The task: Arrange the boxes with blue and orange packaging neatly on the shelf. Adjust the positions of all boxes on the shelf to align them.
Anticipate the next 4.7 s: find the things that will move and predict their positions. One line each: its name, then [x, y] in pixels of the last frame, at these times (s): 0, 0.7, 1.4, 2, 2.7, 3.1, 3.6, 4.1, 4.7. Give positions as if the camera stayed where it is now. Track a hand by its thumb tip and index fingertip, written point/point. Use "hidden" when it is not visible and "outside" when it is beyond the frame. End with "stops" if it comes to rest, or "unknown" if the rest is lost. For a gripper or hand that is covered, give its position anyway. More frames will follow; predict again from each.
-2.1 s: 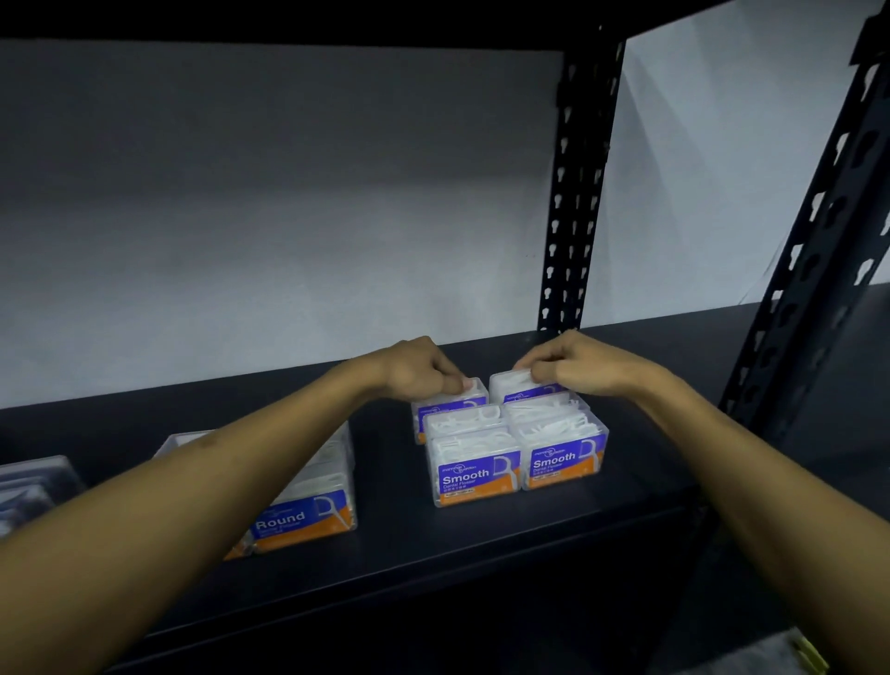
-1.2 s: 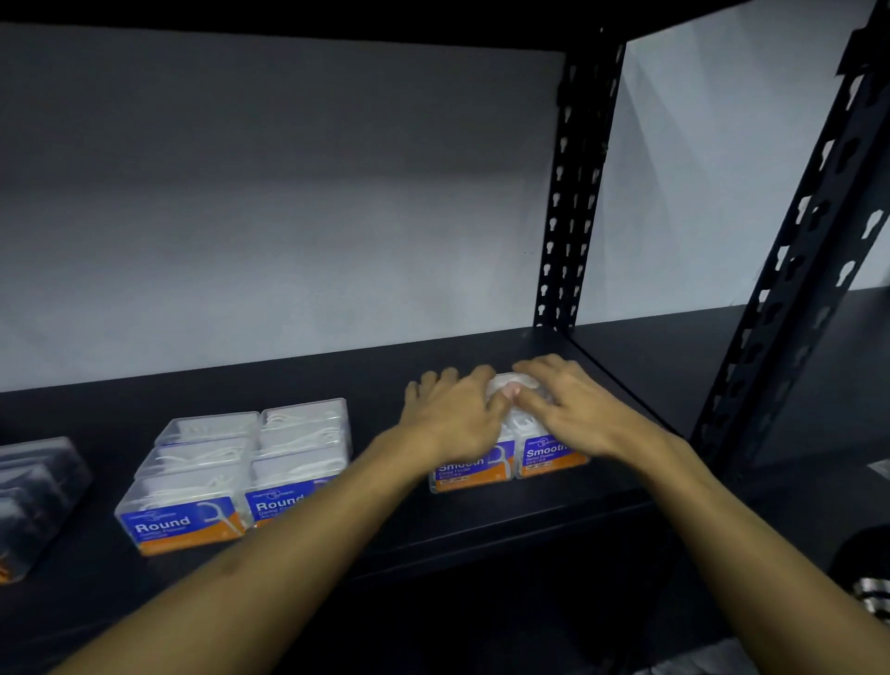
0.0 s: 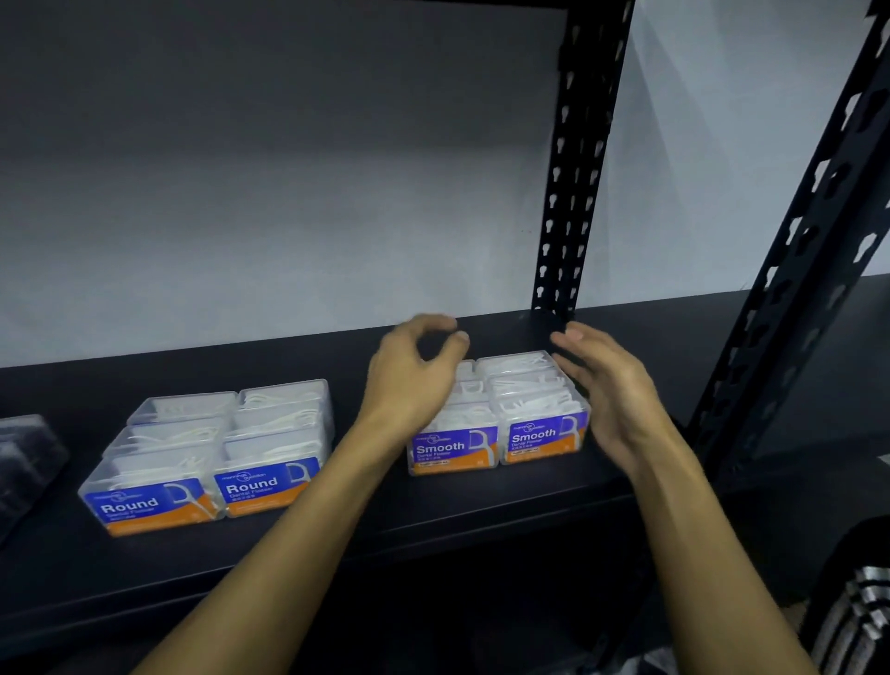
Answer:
left hand: [462, 331]/[460, 323] [437, 384]/[399, 354] [431, 380]/[377, 362] [467, 529]/[390, 456] [431, 589]/[403, 511] [405, 557]/[401, 506] [401, 547]/[404, 496] [429, 521]/[413, 498] [503, 441]/[466, 343]
right hand: [564, 337]/[561, 326] [533, 375]/[550, 343] [610, 354]/[582, 354] [601, 462]/[591, 431] [580, 474]/[593, 435] [566, 481]/[591, 439] [560, 505]/[598, 452] [579, 494]/[597, 450] [526, 456]/[536, 335]

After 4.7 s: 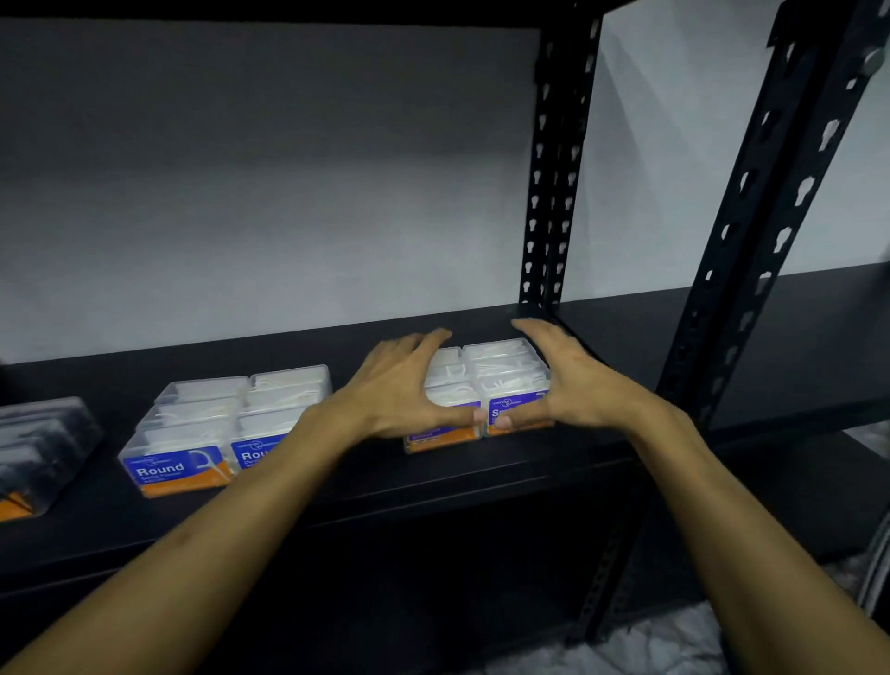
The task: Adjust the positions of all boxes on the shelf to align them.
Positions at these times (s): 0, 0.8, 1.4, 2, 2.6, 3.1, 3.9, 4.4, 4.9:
purple and orange Smooth floss box: [442, 358] [449, 361] [450, 362] [450, 362] [453, 368] [456, 371] stops
purple and orange Smooth floss box: [495, 351] [499, 356] [501, 358] [500, 357] [505, 361] [508, 364] stops
bunch of purple and orange Smooth floss boxes: [477, 398] [482, 401] [483, 401] [483, 401] [490, 407] [493, 411] [496, 414] stops
left hand: [480, 414]/[450, 331] [483, 424]/[462, 346] [483, 424]/[464, 345] [486, 424]/[464, 346] [497, 432]/[463, 351] [501, 436]/[465, 355] [503, 433]/[469, 356] stops
right hand: [500, 427]/[512, 323] [498, 433]/[509, 333] [504, 428]/[506, 347] [502, 427]/[517, 338] [509, 436]/[533, 345] [514, 437]/[535, 348] stops

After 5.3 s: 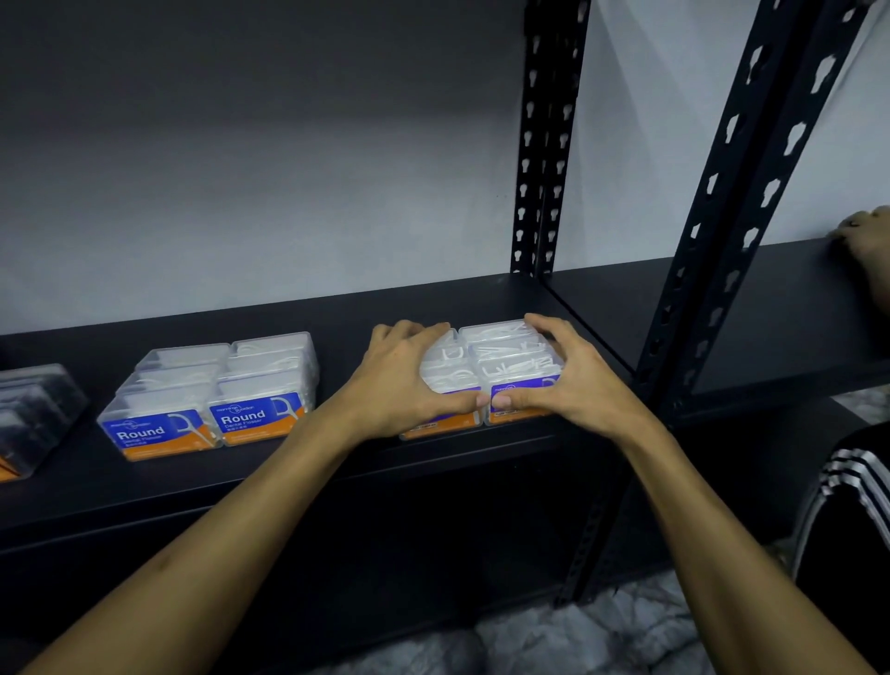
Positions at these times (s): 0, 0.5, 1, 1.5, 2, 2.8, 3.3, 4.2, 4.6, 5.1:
purple and orange Smooth floss box: [442, 340] [426, 341] stops
bunch of blue and orange Round floss boxes: [213, 395] [213, 395] [213, 395] [213, 395] [213, 395] [210, 391] [208, 393] [211, 411] [194, 412] [208, 412]
left hand: [482, 399]/[452, 322] [459, 326]/[432, 290] [400, 350]/[376, 327] [401, 354]/[380, 331] [387, 311]/[362, 288] [136, 361]/[120, 348] [126, 370]/[146, 356] [128, 390]/[137, 384] [109, 367]/[107, 353] [187, 453]/[200, 354]
right hand: [497, 405]/[522, 318] [504, 367]/[540, 300] [509, 335]/[532, 305] [507, 344]/[529, 310] [529, 314]/[543, 289] [244, 346]/[301, 318] [254, 359]/[299, 329] [259, 372]/[300, 339] [236, 366]/[297, 335] [236, 454]/[253, 330]

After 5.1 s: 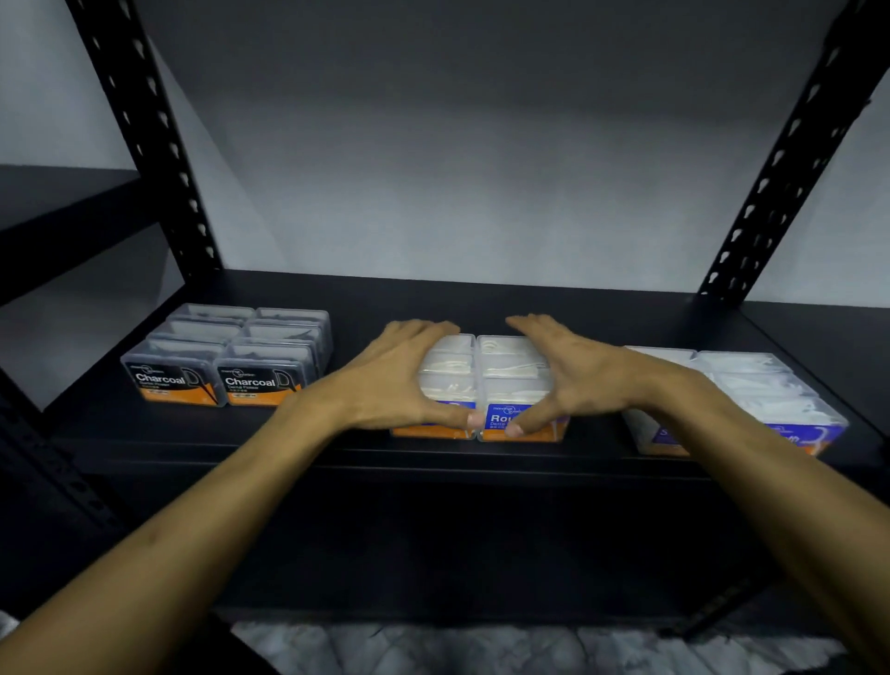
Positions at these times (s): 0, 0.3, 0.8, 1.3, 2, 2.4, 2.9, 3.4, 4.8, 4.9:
bunch of blue and orange Round floss boxes: [477, 387] [477, 388] [478, 392] [479, 395] [478, 397] [478, 397] [479, 398] [477, 397] [447, 398] [447, 398]
bunch of black and orange Charcoal floss boxes: [232, 355] [232, 355] [232, 355] [232, 355] [232, 355] [232, 355] [232, 355] [232, 355] [265, 353] [262, 355]
left hand: [481, 424]/[463, 329] [479, 424]/[464, 333] [474, 427]/[465, 334] [473, 430]/[465, 336] [476, 431]/[468, 340] [477, 432]/[468, 337] [477, 433]/[468, 338] [485, 408]/[462, 337] [182, 329]/[160, 311] [177, 330]/[156, 313]
right hand: [508, 433]/[506, 315] [502, 438]/[498, 335] [502, 441]/[497, 336] [504, 445]/[498, 338] [503, 445]/[497, 341] [505, 446]/[498, 339] [505, 447]/[500, 336] [506, 449]/[504, 327] [246, 329]/[315, 314] [256, 330]/[312, 316]

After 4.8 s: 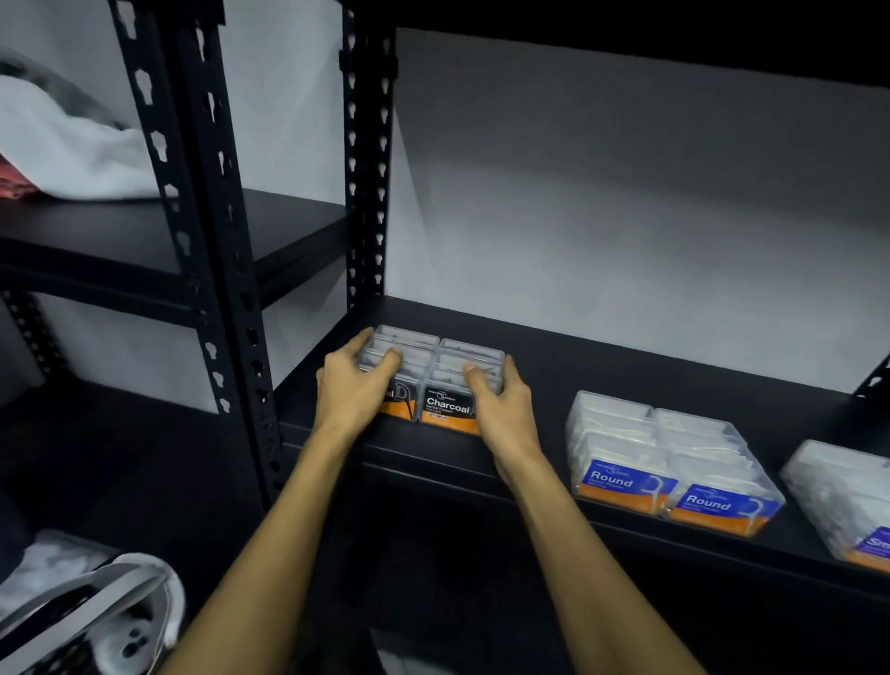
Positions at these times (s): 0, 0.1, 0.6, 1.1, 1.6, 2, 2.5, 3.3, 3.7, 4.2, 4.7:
bunch of black and orange Charcoal floss boxes: [428, 379] [428, 380] [425, 396] [425, 399] [425, 398] [423, 407] [424, 409] [423, 412] [423, 413] [423, 411] [431, 407]
left hand: [400, 349]/[372, 329] [400, 349]/[368, 330] [397, 360]/[361, 340] [390, 323]/[358, 298] [413, 364]/[418, 339] [414, 369]/[420, 342] [416, 373]/[420, 346] [416, 374]/[422, 345] [417, 376]/[422, 346] [420, 374]/[423, 342] [416, 345]/[416, 310]
right hand: [459, 359]/[492, 353] [462, 361]/[491, 354] [467, 381]/[491, 361] [455, 376]/[512, 339] [438, 442]/[454, 345] [437, 449]/[452, 348] [437, 456]/[456, 350] [435, 457]/[455, 352] [436, 456]/[456, 352] [434, 458]/[457, 370] [478, 431]/[504, 326]

